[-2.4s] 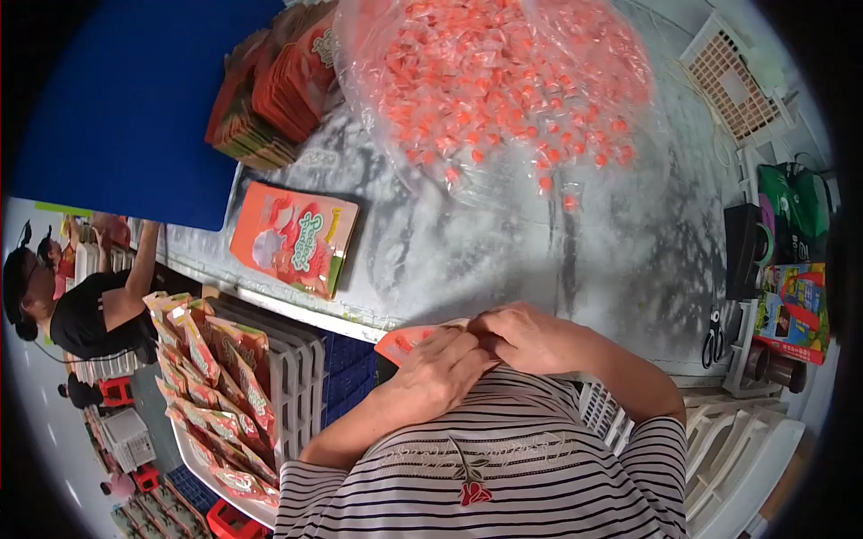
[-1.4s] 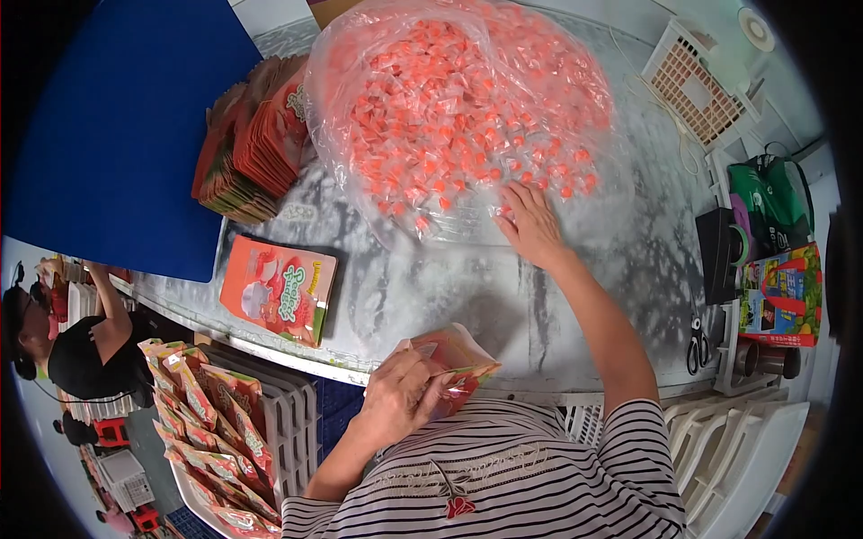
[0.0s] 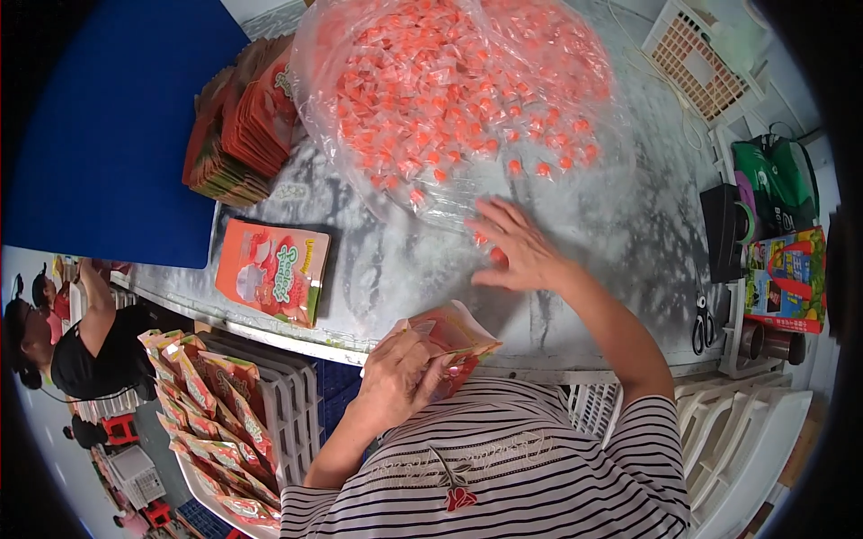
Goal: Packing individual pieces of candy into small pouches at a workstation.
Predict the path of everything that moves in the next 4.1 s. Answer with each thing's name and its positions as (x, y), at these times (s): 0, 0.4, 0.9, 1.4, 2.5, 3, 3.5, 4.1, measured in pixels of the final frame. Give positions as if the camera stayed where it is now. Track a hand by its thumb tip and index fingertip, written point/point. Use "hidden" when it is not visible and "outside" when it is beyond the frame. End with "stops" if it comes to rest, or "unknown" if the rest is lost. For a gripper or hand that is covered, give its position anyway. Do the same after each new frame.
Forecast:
red Peeled Fudge pouch: (452, 348) (446, 343) (435, 367) (432, 364) (422, 325) (440, 349) (433, 337) (440, 334)
handful of wrapped red candies: (494, 249) (528, 279) (422, 313) (420, 311) (487, 256) hidden hidden hidden
left hand: (439, 360)/(435, 353) (440, 357)/(434, 350) (438, 358)/(437, 347) (435, 358)/(433, 347) (432, 356)/(422, 345) (489, 391)/(488, 379) (460, 392)/(443, 360) (411, 325)/(430, 328)
right hand: (482, 272)/(474, 221) (513, 282)/(515, 273) (429, 315)/(425, 297) (447, 342)/(430, 316) (487, 270)/(479, 239) (482, 372)/(477, 365) (496, 368)/(492, 366) (482, 316)/(490, 280)

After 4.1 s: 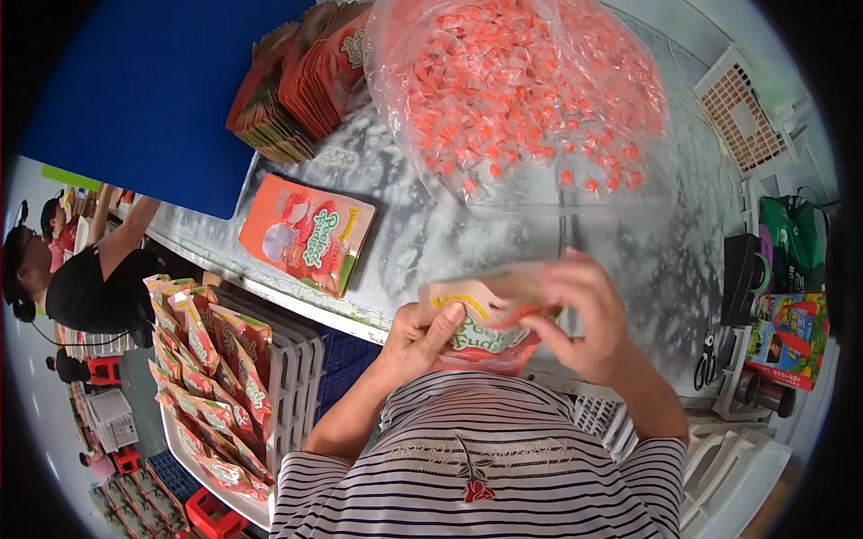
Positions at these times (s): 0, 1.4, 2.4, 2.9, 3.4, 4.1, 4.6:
red Peeled Fudge pouch: (485, 323) (482, 345) (355, 392) (171, 481) (247, 396) (258, 378) (255, 387)
filled red fudge pouch: hidden hidden (229, 483) (229, 483) (242, 460) (259, 445) (261, 458)
filled red fudge pouch: hidden hidden (201, 447) (201, 447) (209, 452) (199, 420) (198, 401)
left hand: (455, 310)/(469, 318) (470, 313)/(472, 307) (340, 318)/(360, 332) (230, 435)/(174, 449) (204, 477)/(211, 462) (198, 431)/(199, 426) (177, 411)/(185, 404)
right hand: (533, 312)/(551, 278) (497, 310)/(488, 295) (453, 282)/(471, 295) (215, 469)/(214, 459) (273, 365)/(290, 365) (275, 326)/(269, 303) (359, 301)/(351, 282)

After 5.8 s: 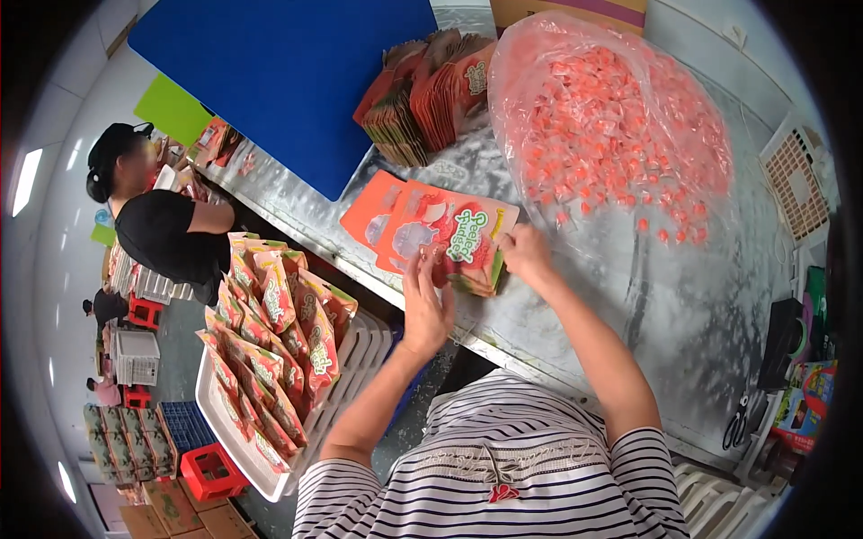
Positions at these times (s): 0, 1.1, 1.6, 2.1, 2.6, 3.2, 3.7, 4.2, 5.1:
red Peeled Fudge pouch: (448, 234) (535, 304) (543, 353) (538, 322) (549, 325) (532, 332) (519, 330) stops
handful of wrapped red candies: hidden hidden hidden (678, 229) (678, 218) (631, 293) (633, 294) (625, 307) (611, 318)
left hand: (446, 288)/(431, 254) (402, 264)/(401, 241) (519, 343)/(544, 324) (533, 352)/(552, 340) (543, 333)/(554, 320) (531, 344)/(538, 328) (516, 337)/(514, 329) stops
right hand: (500, 232)/(511, 242) (564, 285)/(563, 293) (547, 335)/(543, 340) (563, 329)/(562, 325) (645, 217)/(643, 214) (600, 312)/(629, 273) (615, 299)/(638, 268) (597, 309)/(619, 282) (623, 275)/(621, 263)

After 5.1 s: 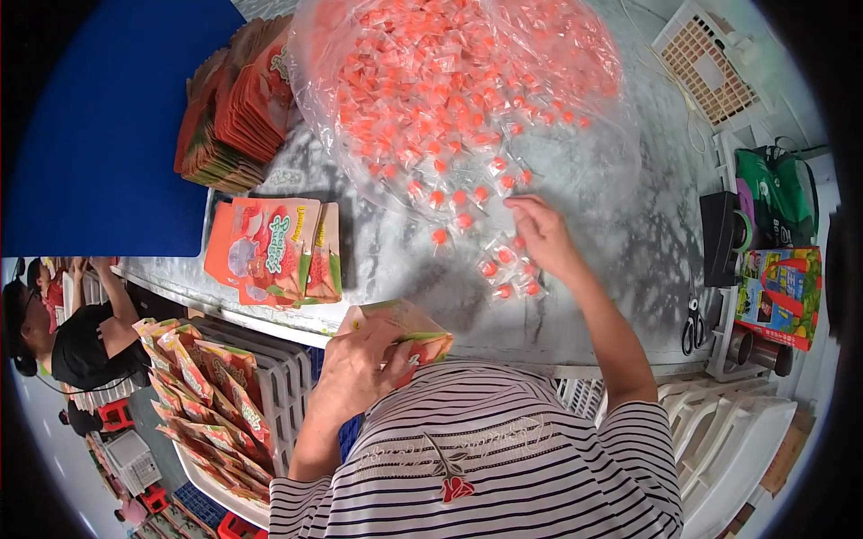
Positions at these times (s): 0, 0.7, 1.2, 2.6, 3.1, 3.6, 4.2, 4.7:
red Peeled Fudge pouch: (401, 340) (421, 319) (415, 318) (395, 320) (404, 320) (403, 319) (402, 315) (401, 308)
handful of wrapped red candies: (510, 269) (542, 249) (452, 284) hidden hidden hidden hidden hidden
handful of wrapped red candies: (492, 186) (492, 186) (492, 186) (492, 186) (493, 184) (466, 217) (486, 240) (462, 282)
left hand: (404, 347)/(399, 336) (433, 321)/(428, 310) (442, 332)/(441, 320) (443, 351)/(440, 340) (437, 343)/(427, 332) (437, 341)/(428, 330) (429, 336)/(420, 325) (440, 333)/(439, 319)
right hand: (509, 221)/(504, 206) (519, 253)/(519, 246) (455, 274)/(444, 265) (447, 323)/(447, 315) (470, 217)/(487, 158) (453, 242)/(458, 201) (482, 246)/(481, 233) (441, 290)/(454, 291)

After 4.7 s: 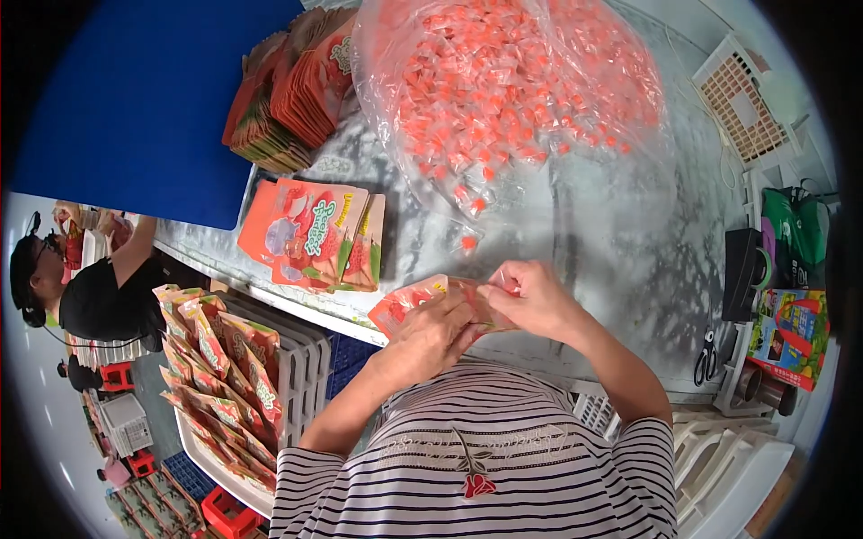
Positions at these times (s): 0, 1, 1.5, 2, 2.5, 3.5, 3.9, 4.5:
red Peeled Fudge pouch: (438, 305) (441, 310) (431, 325) (426, 330) (432, 325) (432, 300) (450, 319) (473, 330)
handful of wrapped red candies: (472, 197) (472, 197) (480, 196) (472, 221) (487, 264) (461, 289) hidden hidden
left hand: (473, 334)/(473, 320) (482, 350)/(482, 337) (431, 348)/(419, 345) (420, 356)/(415, 350) (434, 352)/(426, 348) (467, 339)/(466, 325) (441, 317)/(431, 256) (464, 320)/(481, 306)
right hand: (481, 291)/(491, 294) (477, 348)/(476, 330) (490, 190)/(481, 166) (513, 197)/(511, 179) (479, 276)/(472, 258) (474, 336)/(469, 305) (493, 354)/(471, 339) (495, 352)/(500, 326)

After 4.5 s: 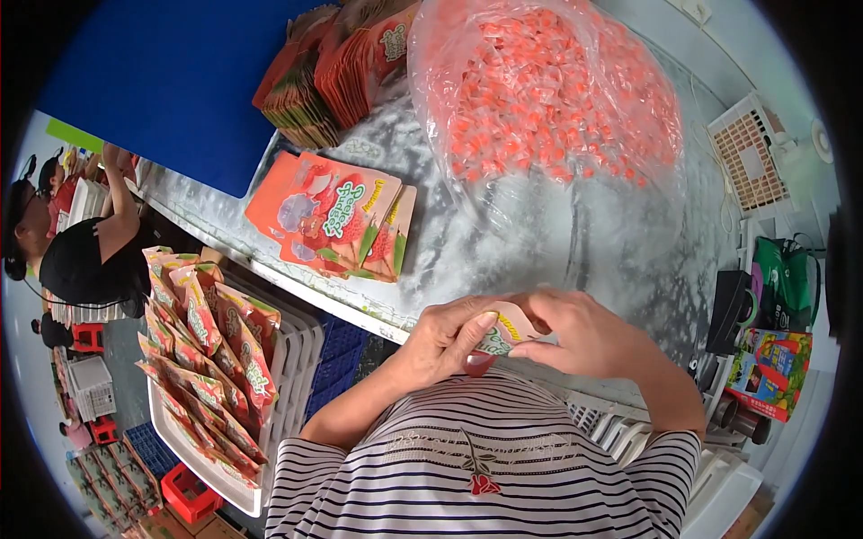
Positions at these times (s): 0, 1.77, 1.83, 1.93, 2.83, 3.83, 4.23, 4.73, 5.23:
red Peeled Fudge pouch: (496, 331) (491, 320) (492, 319) (493, 315) (199, 380) (254, 374) stops
red Peeled Fudge pouch: (337, 209) (337, 209) (337, 209) (337, 209) (337, 209) (337, 209) (352, 190) (339, 192) (416, 322)
left hand: (495, 321)/(507, 309) (475, 294)/(477, 293) (478, 292)/(479, 297) (469, 283)/(481, 289) (240, 369)/(174, 376) (273, 285)/(252, 266) (407, 238)/(375, 207) (403, 229)/(365, 203) (409, 252)/(399, 244)
right hand: (518, 354)/(523, 331) (515, 299)/(511, 292) (518, 295)/(512, 284) (521, 294)/(513, 282) (280, 424)/(241, 391) (445, 185)/(460, 166) (415, 176)/(429, 159) (393, 173)/(396, 159) (441, 218)/(432, 220)

